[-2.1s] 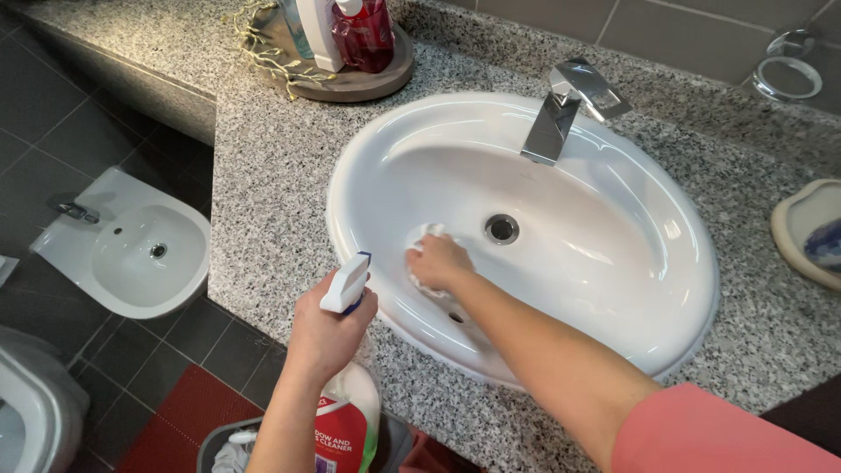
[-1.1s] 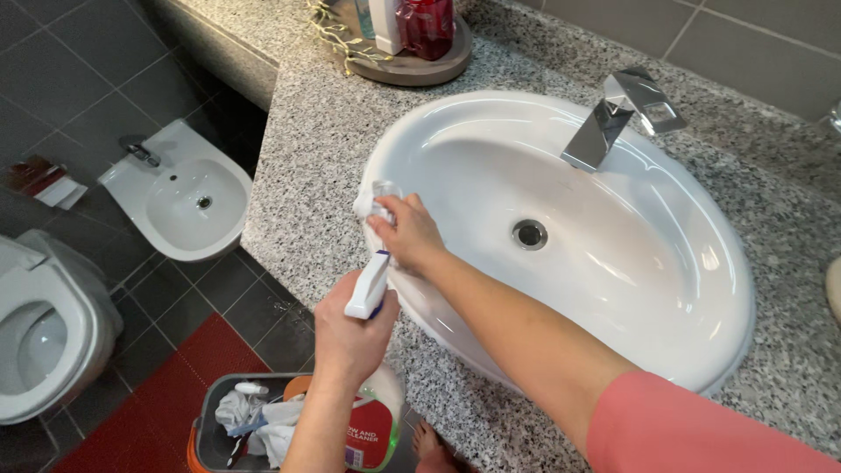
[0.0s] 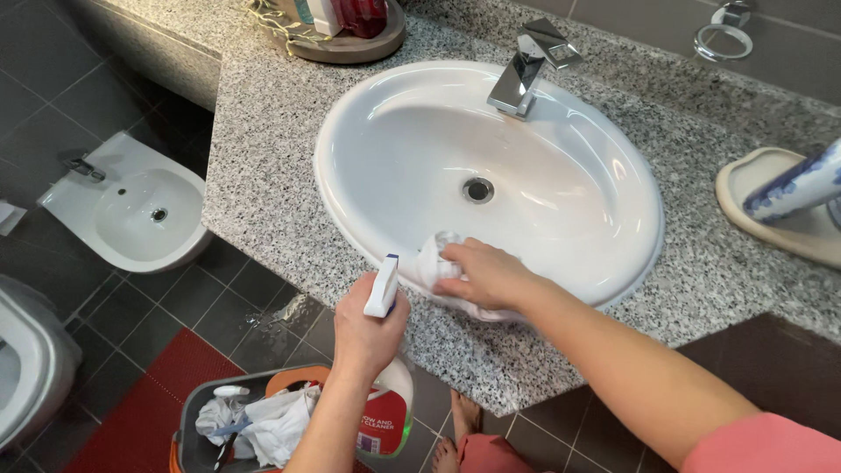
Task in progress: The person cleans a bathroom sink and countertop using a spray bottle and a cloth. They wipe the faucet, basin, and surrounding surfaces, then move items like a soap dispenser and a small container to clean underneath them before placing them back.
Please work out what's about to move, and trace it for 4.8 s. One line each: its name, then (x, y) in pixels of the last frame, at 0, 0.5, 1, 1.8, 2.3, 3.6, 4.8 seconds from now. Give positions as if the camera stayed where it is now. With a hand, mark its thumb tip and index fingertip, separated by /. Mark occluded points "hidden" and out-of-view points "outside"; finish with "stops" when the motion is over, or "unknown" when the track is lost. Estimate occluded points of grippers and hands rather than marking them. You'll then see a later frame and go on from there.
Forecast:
spray bottle of green cleaner: (384, 381) (384, 393) (417, 410) (558, 427) (574, 351) (568, 213) (538, 265)
white cleaning cloth: (444, 268) (466, 278) (406, 251) (529, 274) (608, 192) (567, 104) (506, 199)
left hand: (401, 292)/(391, 290) (400, 302)/(392, 294) (429, 317)/(416, 306) (565, 317)/(541, 301) (602, 245)/(573, 240) (586, 138)/(562, 140) (538, 194)/(516, 194)
right hand: (437, 290)/(444, 256) (441, 294)/(454, 273) (398, 264)/(407, 247) (530, 284)/(520, 278) (612, 203)/(598, 192) (540, 110)/(525, 108) (469, 206)/(462, 203)

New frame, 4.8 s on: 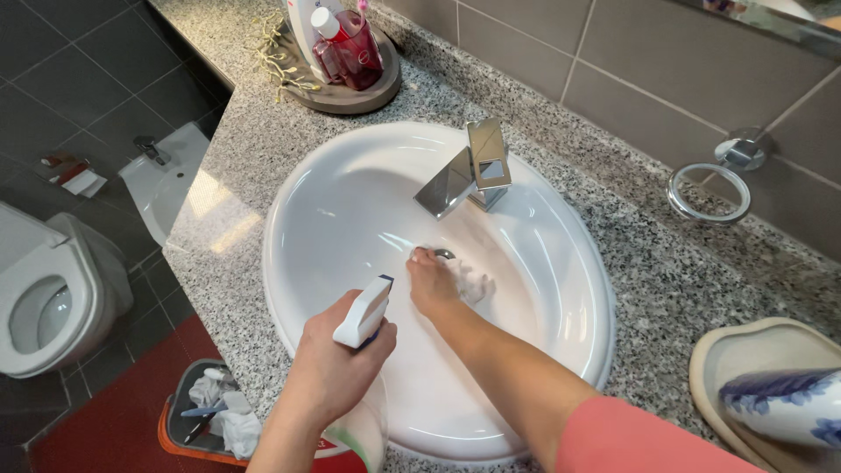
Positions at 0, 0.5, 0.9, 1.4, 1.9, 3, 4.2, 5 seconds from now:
spray bottle of green cleaner: (355, 414) (352, 393) (341, 371) (288, 328) (248, 355) outside outside outside
white cleaning cloth: (460, 276) (408, 179) (404, 210) (361, 149) (324, 233) (338, 328) (604, 406) (672, 464)
left hand: (389, 327)/(377, 316) (394, 302)/(379, 293) (386, 275)/(378, 260) (312, 239)/(299, 228) (243, 278)/(223, 257) (197, 390)/(179, 366) outside outside
right hand: (417, 276)/(411, 271) (413, 197)/(400, 186) (397, 229)/(394, 210) (367, 164)/(360, 142) (333, 276)/(304, 240) (333, 351)/(318, 322) (576, 417)/(579, 399) outside/(646, 457)

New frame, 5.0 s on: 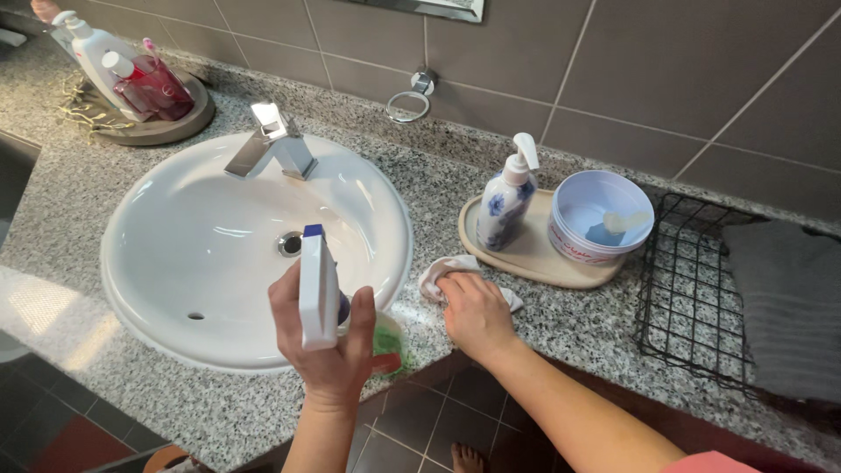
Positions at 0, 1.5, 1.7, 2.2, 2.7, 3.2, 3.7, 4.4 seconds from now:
spray bottle of green cleaner: (352, 331) (380, 308) stops
white cleaning cloth: (456, 277) (548, 234) (524, 221) (479, 212) (484, 238) (560, 267) (544, 290) (564, 256)
blue floral soap dispenser: (505, 205) (511, 188) (474, 183) (420, 154) (418, 162) (431, 162) stops
lavender plastic tub: (599, 218) (599, 218) (599, 218) (599, 218) (599, 218) (599, 218) (573, 230) (494, 231)
small blue whale-shaped figurine: (610, 230) (610, 230) (610, 230) (610, 230) (610, 230) (610, 230) (588, 247) (490, 261)
left hand: (370, 291)/(323, 265) (539, 199)/(498, 164) (500, 183)/(451, 167) (446, 153)/(398, 132) (438, 177)/(379, 167) (538, 189)/(521, 190) (542, 212)/(535, 205) (446, 224)/(442, 211)
right hand: (451, 304)/(440, 280) (546, 250)/(546, 222) (515, 236)/(512, 214) (485, 236)/(474, 225) (498, 262)/(483, 254) (505, 271)/(498, 263) (484, 294)/(479, 280) (557, 259)/(555, 241)

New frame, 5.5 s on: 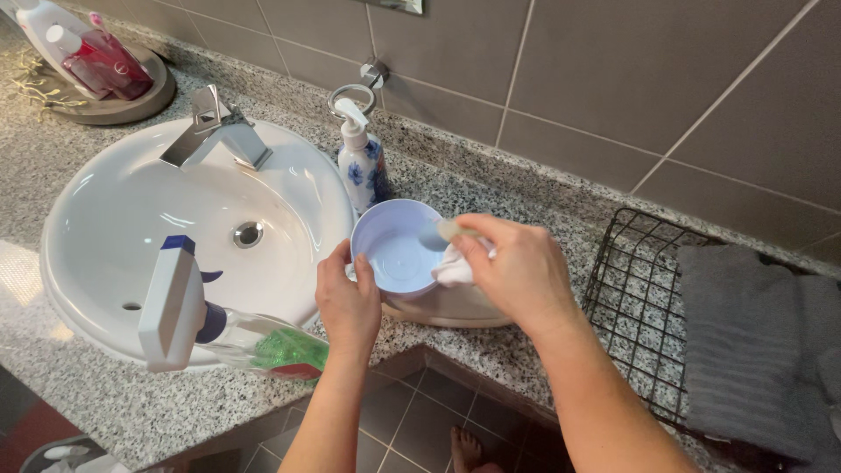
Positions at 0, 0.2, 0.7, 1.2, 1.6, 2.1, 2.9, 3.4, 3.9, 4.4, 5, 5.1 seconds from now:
spray bottle of green cleaner: (244, 338) (244, 338) (226, 353) (159, 387) (138, 403) (109, 430) outside stops
white cleaning cloth: (457, 264) (493, 243) (452, 274) (401, 301) (317, 348) (334, 325) (297, 322) (182, 358) (237, 353) (207, 347) stops
lavender plastic tub: (399, 248) (409, 241) (411, 240) (397, 243) (285, 280) (196, 296) (150, 292) (121, 293) (163, 273) (199, 211) (233, 208) (233, 208)
small blue whale-shaped figurine: (440, 234) (481, 211) (494, 233) stops
left hand: (361, 254)/(347, 240) (373, 261)/(357, 243) (366, 307)/(356, 287) (311, 348)/(301, 330) (264, 374)/(247, 357) (97, 423)/outside outside (61, 332)/(92, 316) (103, 272)/(110, 259) (148, 205)/(165, 201) (193, 196)/(211, 194) (193, 196)/(210, 195)
right hand: (459, 244)/(456, 225) (498, 217)/(507, 198) (444, 265)/(453, 227) (384, 290)/(385, 276) (285, 334)/(283, 321) (197, 358)/(200, 348) (160, 347)/(156, 337) (115, 343)/(116, 327) (105, 416)/(101, 376) (207, 198)/(209, 194) (189, 106)/(197, 119) (190, 107)/(197, 120)

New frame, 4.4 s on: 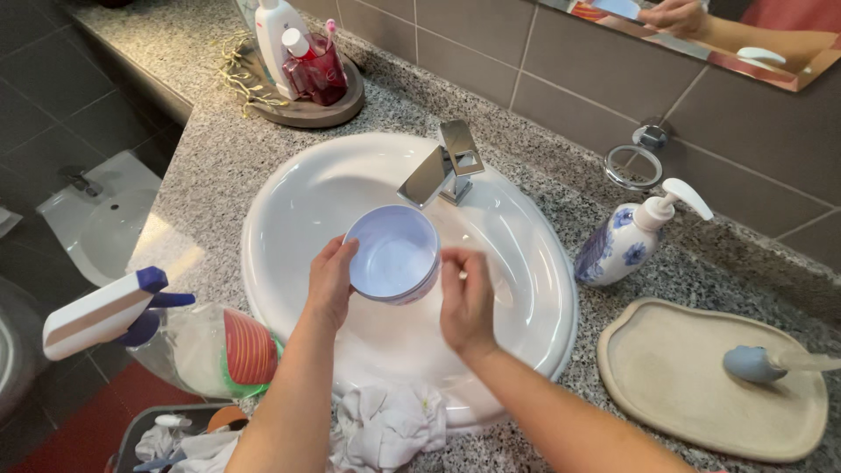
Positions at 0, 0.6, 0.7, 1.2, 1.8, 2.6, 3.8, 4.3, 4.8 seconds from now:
lavender plastic tub: (393, 255) (417, 253) (417, 252) (413, 261) (419, 274) (411, 288) (412, 280) (400, 280) (374, 266)
left hand: (353, 242)/(361, 235) (384, 234)/(394, 232) (385, 234)/(393, 232) (385, 235)/(390, 231) (383, 249)/(389, 243) (379, 262)/(380, 255) (373, 263)/(380, 262) (372, 261)/(366, 254) (377, 266)/(351, 240)
right hand: (448, 263)/(444, 256) (447, 155)/(436, 165) (446, 156)/(435, 166) (414, 243)/(409, 238) (419, 296)/(399, 254) (417, 317)/(379, 314) (386, 279)/(377, 282) (410, 325)/(391, 312) (386, 345)/(377, 340)

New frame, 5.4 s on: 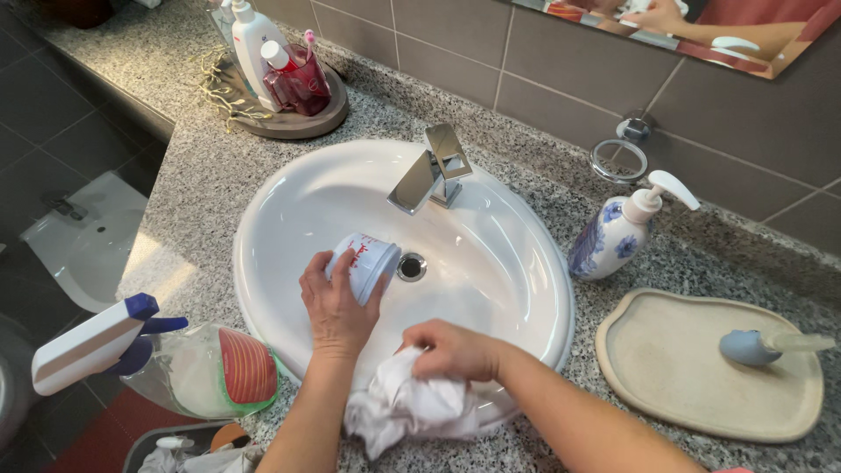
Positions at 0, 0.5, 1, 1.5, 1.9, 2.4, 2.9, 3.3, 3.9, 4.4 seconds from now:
white cleaning cloth: (407, 397) (405, 318) (410, 340) (428, 358) (468, 398) (623, 362) (666, 404) (726, 428) (734, 436) (734, 437)
lavender plastic tub: (364, 267) (418, 291) (409, 299) (433, 318) (493, 336) (555, 357) (601, 364) (660, 369) (729, 399) (729, 399)
small blue whale-shaped figurine: (753, 347) (753, 347) (753, 347) (753, 347) (753, 347) (753, 347) (753, 347) (753, 347) (753, 347) (803, 350)
left hand: (381, 280)/(349, 249) (387, 279)/(374, 259) (385, 289)/(371, 266) (412, 293)/(408, 266) (474, 310)/(465, 277) (513, 325)/(498, 302) (553, 339)/(547, 325) (617, 326)/(599, 326) (779, 384)/(770, 340) outside
right hand: (419, 374)/(408, 370) (396, 309)/(385, 290) (393, 321)/(393, 308) (410, 336)/(407, 314) (458, 379)/(445, 356) (645, 415)/(637, 361) (696, 460)/(657, 417) (782, 467)/(755, 451) outside/(766, 465) (747, 454)/(753, 437)

